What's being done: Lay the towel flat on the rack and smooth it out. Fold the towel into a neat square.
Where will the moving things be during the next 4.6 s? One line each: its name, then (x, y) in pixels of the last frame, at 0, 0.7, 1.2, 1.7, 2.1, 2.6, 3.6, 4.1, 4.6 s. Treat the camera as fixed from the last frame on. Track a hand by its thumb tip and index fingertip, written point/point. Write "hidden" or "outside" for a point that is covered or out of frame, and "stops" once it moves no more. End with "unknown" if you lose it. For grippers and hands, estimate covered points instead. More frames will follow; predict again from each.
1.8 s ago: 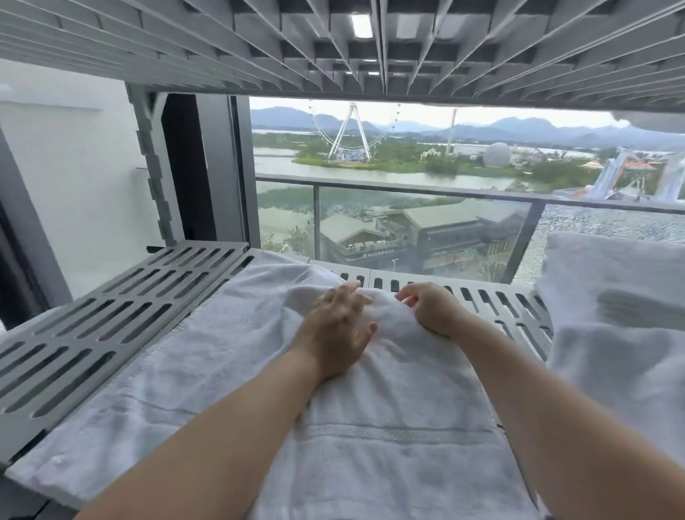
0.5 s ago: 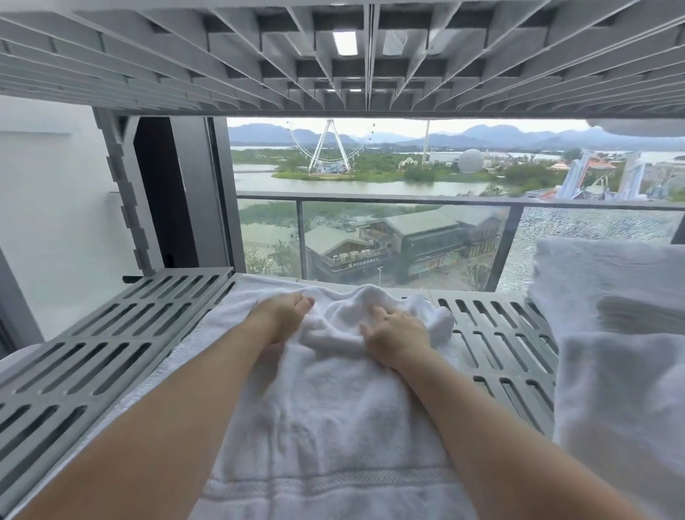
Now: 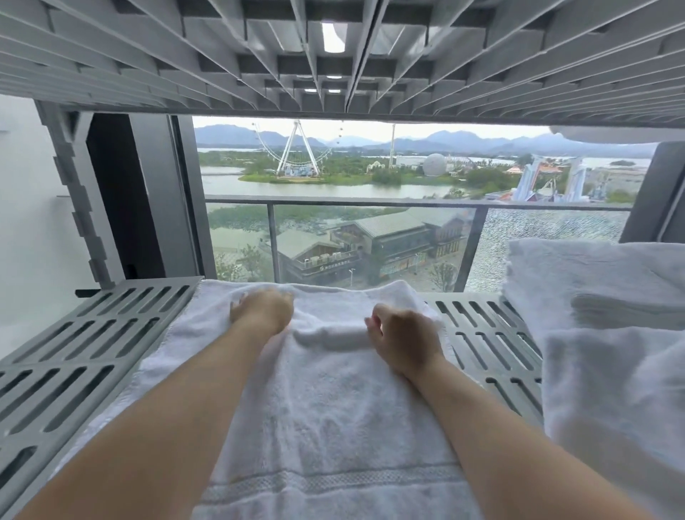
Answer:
white hand towel: (321, 402) (312, 414) (313, 405) (321, 380) (326, 390) (326, 388) (313, 429) (315, 429) (318, 434)
left hand: (284, 291)/(274, 294) (337, 349)/(326, 325) (279, 305)/(263, 307) (271, 299)/(280, 277) (264, 312)/(277, 290) (263, 267)/(260, 260) (212, 366)/(223, 370) (192, 377)/(217, 377) (196, 380)/(209, 405)
right hand: (373, 319)/(381, 326) (380, 330)/(381, 317) (377, 301)/(369, 301) (381, 300)/(364, 279) (379, 299)/(374, 288) (390, 275)/(392, 272) (434, 376)/(419, 373) (436, 382)/(426, 377) (441, 377)/(427, 386)

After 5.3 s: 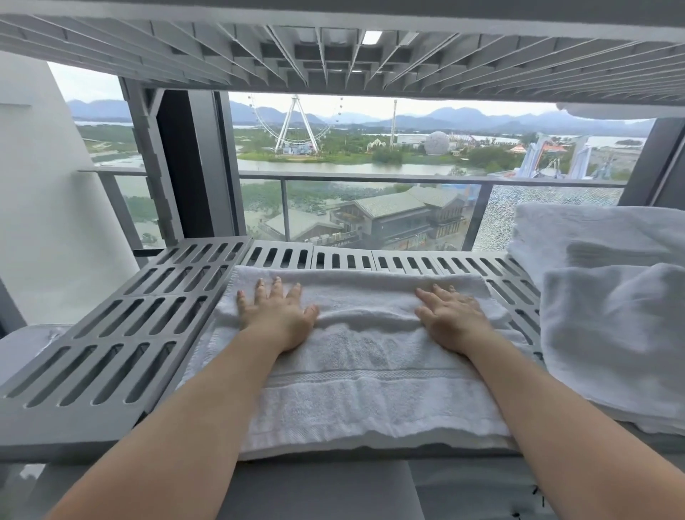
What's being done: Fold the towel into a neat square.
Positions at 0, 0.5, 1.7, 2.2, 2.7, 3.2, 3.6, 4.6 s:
white hand towel: (364, 343) (354, 346) (379, 378) (384, 359) (368, 302) (362, 313) (363, 313) (367, 317)
left hand: (316, 302)/(296, 282) (276, 307)/(302, 301) (252, 436)/(294, 419) (244, 349)/(263, 352) (287, 265)/(289, 271) (295, 274)/(297, 278) (295, 271)/(302, 271) (373, 288)/(374, 271)
right hand: (417, 306)/(418, 288) (419, 313)/(409, 305) (501, 452)/(481, 438) (524, 367)/(495, 349) (459, 263)/(442, 258) (438, 282)/(428, 282) (450, 285)/(444, 287) (454, 275)/(478, 291)

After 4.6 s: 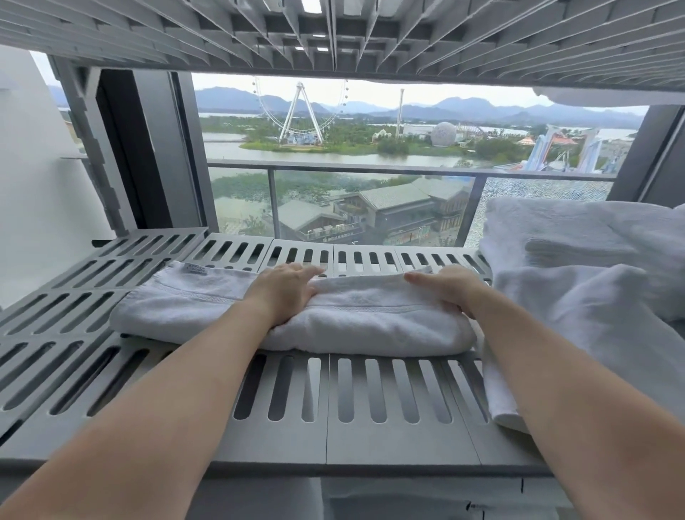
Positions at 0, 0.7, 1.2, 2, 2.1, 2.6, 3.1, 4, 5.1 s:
white hand towel: (310, 316) (324, 314) (307, 311) (230, 305) (217, 305) (212, 307) (236, 294) (222, 295) (232, 303)
left hand: (316, 286)/(321, 267) (329, 294)/(324, 294) (304, 299)/(305, 285) (162, 247)/(182, 272) (156, 240)/(185, 271) (138, 236)/(170, 261) (130, 237)/(172, 258) (153, 249)/(175, 254) (230, 267)/(225, 274)
right hand: (403, 273)/(432, 290) (413, 298)/(420, 296) (403, 260)/(395, 272) (218, 249)/(223, 252) (210, 262)/(209, 263) (196, 261)/(195, 276) (139, 292)/(183, 284) (170, 292)/(174, 307) (211, 313)/(221, 325)

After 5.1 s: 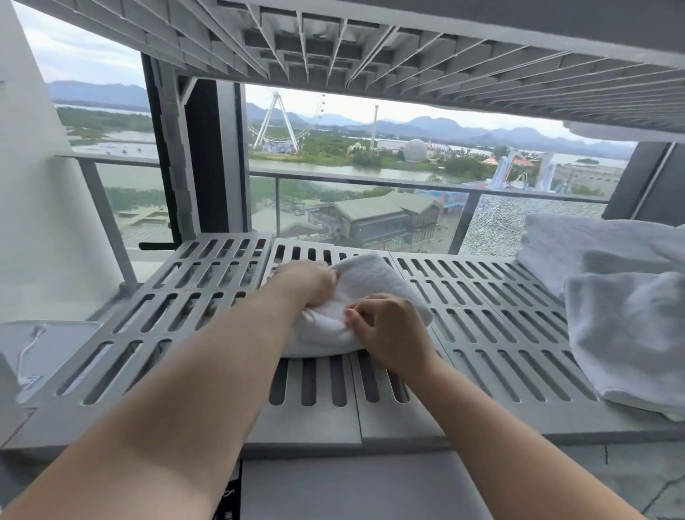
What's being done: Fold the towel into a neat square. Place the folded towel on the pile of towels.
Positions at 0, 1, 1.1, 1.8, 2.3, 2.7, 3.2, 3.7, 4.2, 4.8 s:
white hand towel: (348, 302) (406, 314) (416, 312) (582, 291) (640, 231) (645, 201) (621, 203) (596, 215) (602, 217) (605, 216)
white hand towel: (634, 338) (634, 338) (634, 338) (634, 338) (634, 338) (634, 338) (634, 338) (634, 338) (634, 338) (616, 353)
left hand: (337, 269)/(320, 277) (397, 316)/(389, 281) (411, 315)/(399, 280) (590, 286)/(578, 261) (622, 225)/(640, 204) (637, 202)/(653, 177) (614, 202)/(620, 187) (581, 227)/(582, 220) (587, 214)/(592, 214) (566, 263)/(567, 278)
right hand: (349, 310)/(351, 321) (451, 342)/(445, 298) (463, 337)/(458, 295) (663, 323)/(647, 275) outside outside (683, 221)/(667, 193) (646, 229)/(631, 223) (653, 231)/(641, 217) outside/(617, 290)

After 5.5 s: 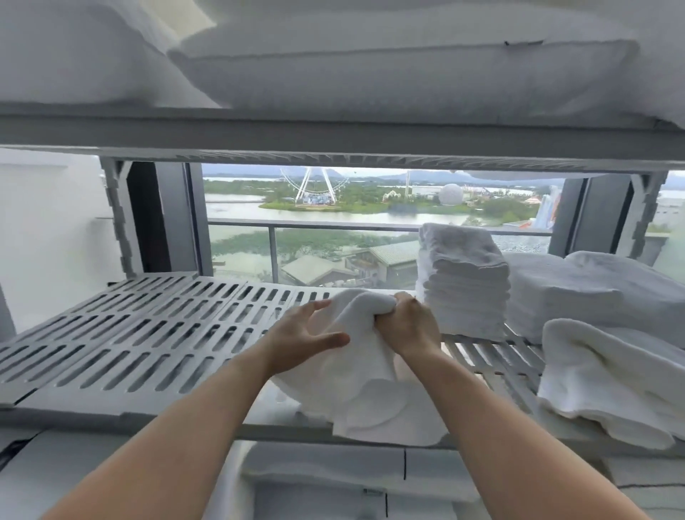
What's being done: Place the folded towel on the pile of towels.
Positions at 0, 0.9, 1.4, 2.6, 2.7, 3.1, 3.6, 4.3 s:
white hand towel: (362, 365) (272, 340) (253, 332) (256, 324) (262, 310) (268, 344) (271, 346) (251, 349)
left hand: (350, 337)/(334, 300) (217, 294)/(215, 303) (220, 289)/(216, 292) (228, 273)/(225, 275) (219, 251)/(216, 246) (269, 319)/(254, 328) (249, 331)/(245, 322) (258, 312)/(249, 308)
right hand: (384, 310)/(388, 309) (280, 286)/(285, 287) (282, 275)/(291, 280) (267, 315)/(273, 320) (275, 307)/(277, 312) (281, 314)/(276, 321) (300, 352)/(322, 346) (279, 342)/(278, 339)

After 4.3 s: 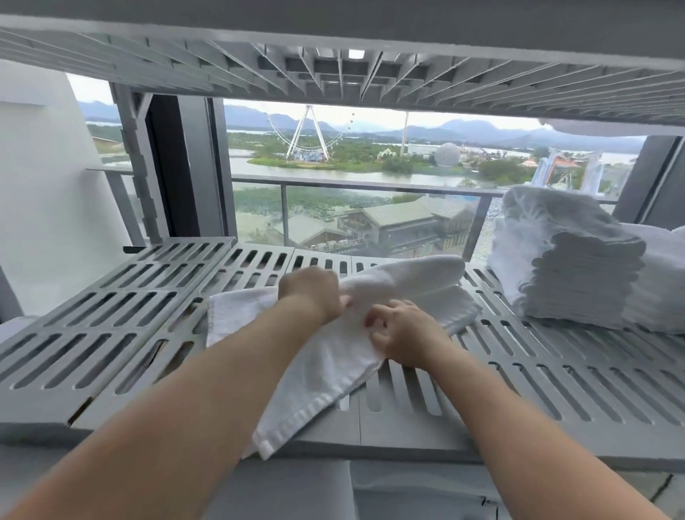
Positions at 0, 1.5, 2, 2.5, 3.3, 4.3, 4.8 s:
white hand towel: (337, 338) (353, 317) (348, 325) (345, 342) (339, 347) (334, 372) (336, 373)
left hand: (342, 292)/(326, 287) (312, 269)/(314, 246) (333, 284)/(319, 268) (337, 314)/(326, 289) (427, 347)/(415, 331) (487, 381)/(481, 397) (486, 402)/(472, 415)
right hand: (375, 331)/(367, 325) (406, 283)/(402, 250) (387, 289)/(400, 292) (427, 336)/(422, 338) (458, 361)/(444, 350) (551, 440)/(552, 456) (569, 437)/(560, 452)

